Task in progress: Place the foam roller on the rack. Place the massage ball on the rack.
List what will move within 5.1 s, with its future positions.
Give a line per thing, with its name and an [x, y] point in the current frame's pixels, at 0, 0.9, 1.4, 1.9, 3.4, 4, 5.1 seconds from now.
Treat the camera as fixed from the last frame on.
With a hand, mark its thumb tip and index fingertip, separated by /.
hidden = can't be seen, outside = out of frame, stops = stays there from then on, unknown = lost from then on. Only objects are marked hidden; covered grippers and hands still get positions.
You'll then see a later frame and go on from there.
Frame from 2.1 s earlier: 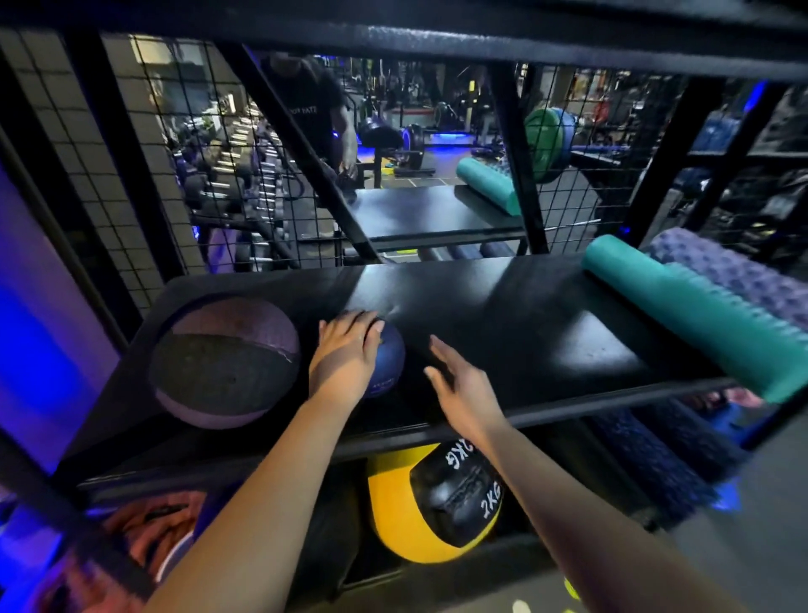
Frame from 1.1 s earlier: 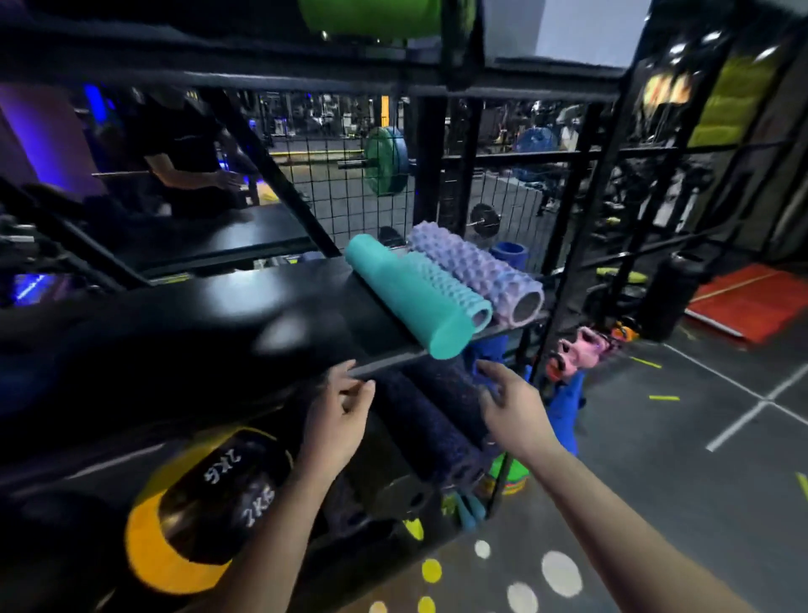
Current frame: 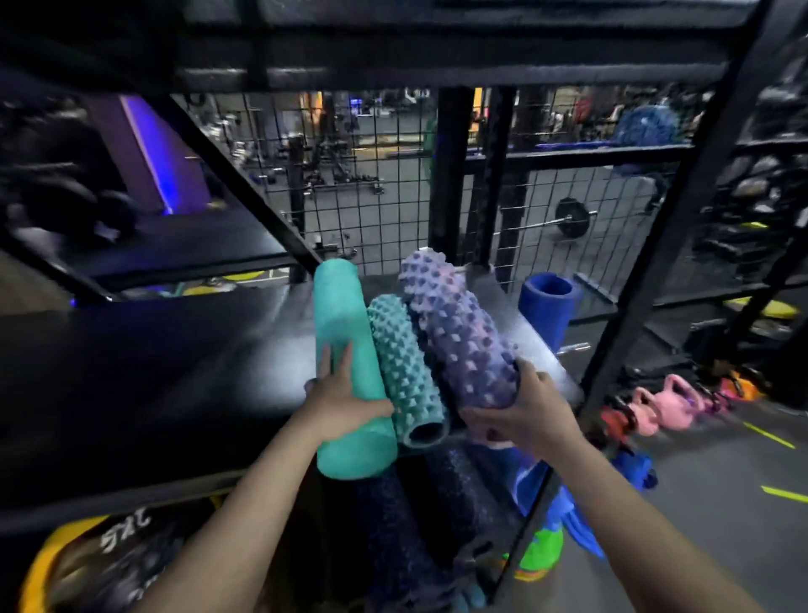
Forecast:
smooth teal foam roller: [347, 360] [362, 358] [438, 337] stops
small teal knobbly foam roller: [407, 368] [407, 368] [407, 368] [423, 360] [495, 346] [505, 348] [362, 390]
purple knobbly foam roller: [462, 339] [498, 313] [304, 304] [260, 387] [364, 341] [355, 337] [403, 289]
left hand: [391, 406]/[351, 337] [411, 390]/[354, 374] [230, 315]/[289, 334] [253, 407]/[248, 396] [402, 345]/[380, 339] [396, 357]/[376, 346] outside
right hand: [459, 415]/[509, 364] [555, 345]/[548, 348] [278, 407]/[328, 346] [397, 371]/[441, 340] [493, 377]/[514, 349] [502, 376]/[528, 342] outside

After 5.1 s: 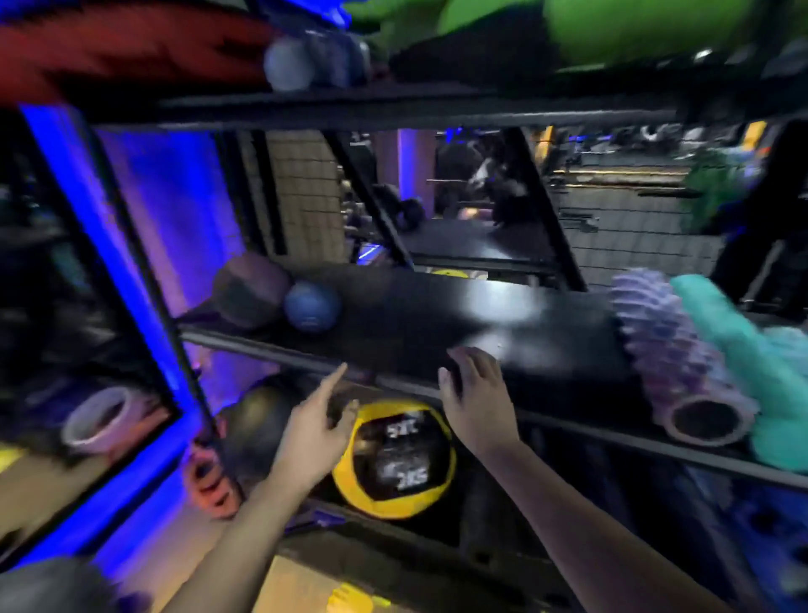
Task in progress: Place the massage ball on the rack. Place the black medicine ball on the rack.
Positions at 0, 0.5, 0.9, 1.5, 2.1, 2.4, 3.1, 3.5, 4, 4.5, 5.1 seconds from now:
small blue massage ball: [312, 306] [312, 306] [309, 297] [286, 305] [270, 308] [269, 303] [269, 303] [269, 303] hidden hidden hidden
purple and black textured ball: [250, 291] [250, 291] [256, 281] [219, 288] [219, 286] [217, 286] [217, 286] [217, 286] hidden hidden hidden
black 3 kg medicine ball: [259, 430] [259, 430] [259, 430] [259, 430] [259, 430] [259, 430] [259, 430] [268, 426] [284, 418] [282, 406] [282, 404]
left hand: [356, 406]/[348, 366] [212, 342]/[198, 315] [266, 294]/[255, 251] [202, 287]/[195, 257] [208, 287]/[202, 255] [175, 276]/[166, 252] [231, 391]/[238, 383] [248, 416]/[255, 385] [237, 396]/[236, 397] [244, 386]/[249, 397] [252, 388]/[251, 378]
right hand: [445, 371]/[451, 359] [265, 315]/[300, 286] [272, 310]/[309, 281] [252, 322]/[276, 279] [238, 330]/[262, 277] [215, 292]/[251, 263] [258, 400]/[282, 389] [257, 416]/[283, 399] [300, 401]/[330, 411] [301, 370]/[317, 379] [297, 404]/[316, 404]

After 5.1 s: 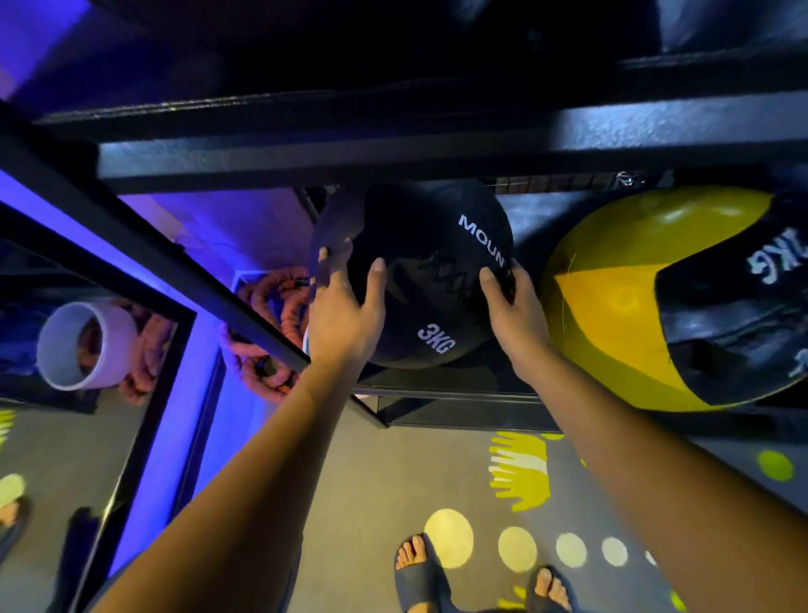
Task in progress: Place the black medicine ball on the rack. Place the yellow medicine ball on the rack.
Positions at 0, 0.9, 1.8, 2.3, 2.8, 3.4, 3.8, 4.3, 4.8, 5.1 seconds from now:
black 3 kg medicine ball: [414, 272] [370, 265] [392, 275] [415, 271] [399, 283] [399, 283] [399, 283] [399, 283] hidden hidden
yellow and black 2 kg medicine ball: [688, 298] [688, 298] [688, 298] [688, 298] [696, 301] [701, 287] [653, 269] [643, 267] stops
left hand: [374, 264]/[347, 242] [371, 297]/[300, 293] [344, 287]/[329, 284] [332, 308]/[315, 265] [651, 324]/[600, 337] [709, 268]/[575, 238] [667, 284]/[542, 275] [718, 308]/[653, 272] outside outside
right hand: [486, 268]/[507, 253] [473, 265]/[467, 244] [505, 249]/[494, 251] [510, 268]/[506, 267] outside [766, 302]/outside [727, 286]/[781, 250] outside outside outside

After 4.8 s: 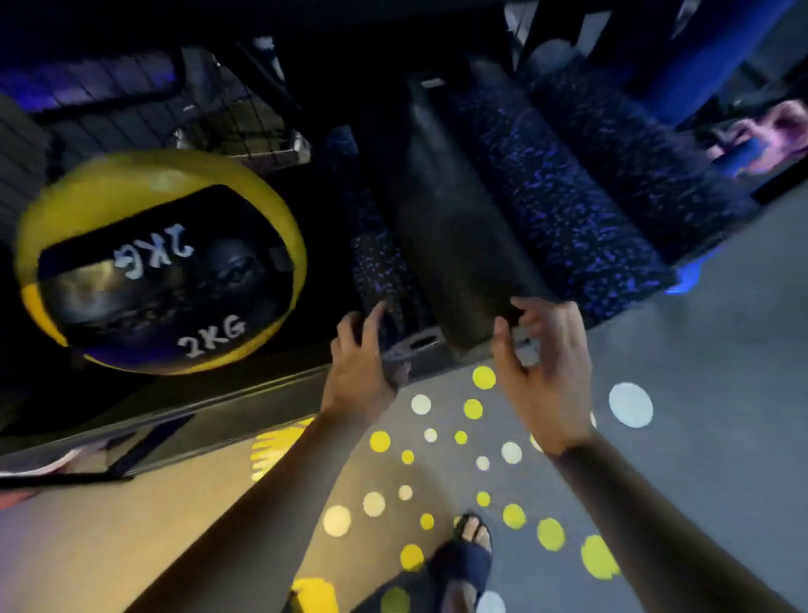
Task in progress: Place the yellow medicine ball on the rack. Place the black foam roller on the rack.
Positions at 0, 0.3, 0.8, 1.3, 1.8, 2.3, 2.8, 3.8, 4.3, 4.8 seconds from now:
plain black foam roller: [452, 227] [469, 230] [433, 209] [429, 179] [440, 183] [440, 183] [440, 183] [432, 188] [407, 197] [410, 194]
blue-speckled black foam roller: [376, 246] [376, 252] [351, 251] [366, 252] [376, 244] [360, 256] [354, 258] [378, 249] stops
blue-speckled black foam roller: hidden hidden hidden [497, 313] [497, 299] [468, 293] [461, 292] [480, 311] stops
blue-speckled black foam roller: [555, 196] [555, 196] [555, 196] [555, 196] [555, 196] [555, 196] [555, 196] [533, 200] [536, 178] [507, 172]
left hand: [406, 366]/[379, 304] [438, 341]/[411, 272] [393, 354]/[361, 281] [409, 346]/[365, 278] [428, 347]/[381, 280] [403, 349]/[381, 280] [400, 351]/[370, 282] [500, 191]/[394, 162] [473, 243]/[351, 227] [486, 253]/[375, 226]
right hand: [509, 318]/[519, 300] [516, 352]/[523, 258] [462, 317]/[483, 238] [470, 288]/[484, 207] [494, 331]/[503, 342] [452, 315]/[463, 321] [446, 308]/[452, 322] [554, 287]/[629, 229] [546, 258]/[604, 217] [516, 223]/[559, 190]

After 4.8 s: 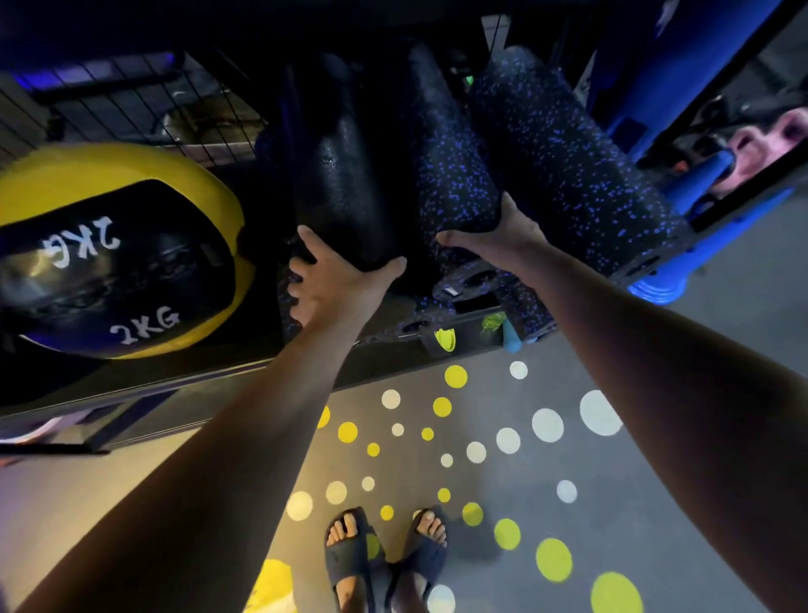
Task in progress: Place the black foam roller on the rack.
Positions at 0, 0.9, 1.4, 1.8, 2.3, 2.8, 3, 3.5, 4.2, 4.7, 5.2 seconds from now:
plain black foam roller: [343, 196] [323, 202] stops
blue-speckled black foam roller: [451, 177] [448, 178] [432, 174] [420, 170] [422, 179] stops
blue-speckled black foam roller: [520, 291] [520, 228] [489, 230] [479, 223] [477, 213] stops
blue-speckled black foam roller: [578, 171] [578, 171] [578, 171] [578, 171] [578, 171] [586, 181] [572, 180] [595, 165] [581, 120] [667, 117] [653, 169]
blue-speckled black foam roller: hidden [614, 175] [614, 175] [614, 175] [614, 175] [614, 175] [619, 174] [623, 162] [604, 200] [666, 163] [666, 163]
left hand: [404, 259]/[299, 227] [453, 278]/[473, 214] [438, 275]/[463, 208] [435, 279]/[457, 212] [463, 283]/[469, 215] [584, 329]/[585, 257] [579, 301]/[596, 230] [587, 263]/[594, 196] [563, 222]/[573, 153] [641, 234]/[673, 161] [645, 261]/[634, 237]
right hand: [434, 232]/[497, 198] [545, 301]/[552, 315] [474, 298]/[474, 312] [453, 300]/[457, 315] [554, 323]/[540, 324] [632, 315]/[653, 281] [649, 269]/[671, 213] [633, 270]/[637, 219] [566, 294]/[576, 244] [725, 235]/[710, 217] [662, 269]/[675, 223]

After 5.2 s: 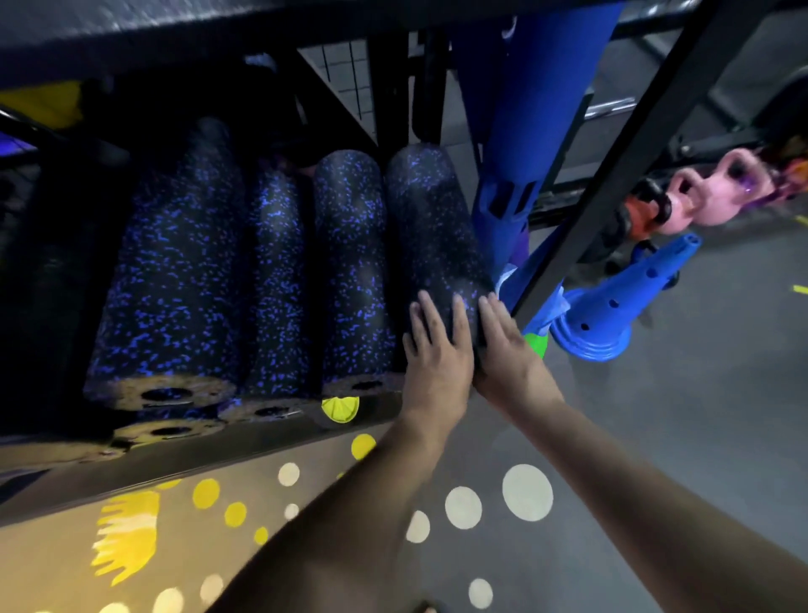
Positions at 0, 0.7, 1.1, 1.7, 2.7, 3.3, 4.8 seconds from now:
blue-speckled black foam roller: hidden hidden hidden hidden [4, 469] hidden outside
blue-speckled black foam roller: [278, 291] [278, 291] [278, 291] [278, 291] [259, 289] [250, 284] [250, 284]
blue-speckled black foam roller: [355, 272] [347, 274] [337, 269] [321, 270] [297, 279] [280, 276] [269, 277]
left hand: [445, 351]/[446, 319] [361, 373]/[386, 310] [349, 362]/[384, 298] [352, 363]/[386, 307] [290, 389]/[277, 409] [192, 451]/[200, 456] [59, 443]/[60, 461]
right hand: [472, 359]/[486, 304] [481, 353]/[469, 294] [468, 353]/[431, 300] [469, 352]/[433, 299] [359, 375]/[336, 333] [314, 399]/[313, 348] [237, 421]/[259, 369]

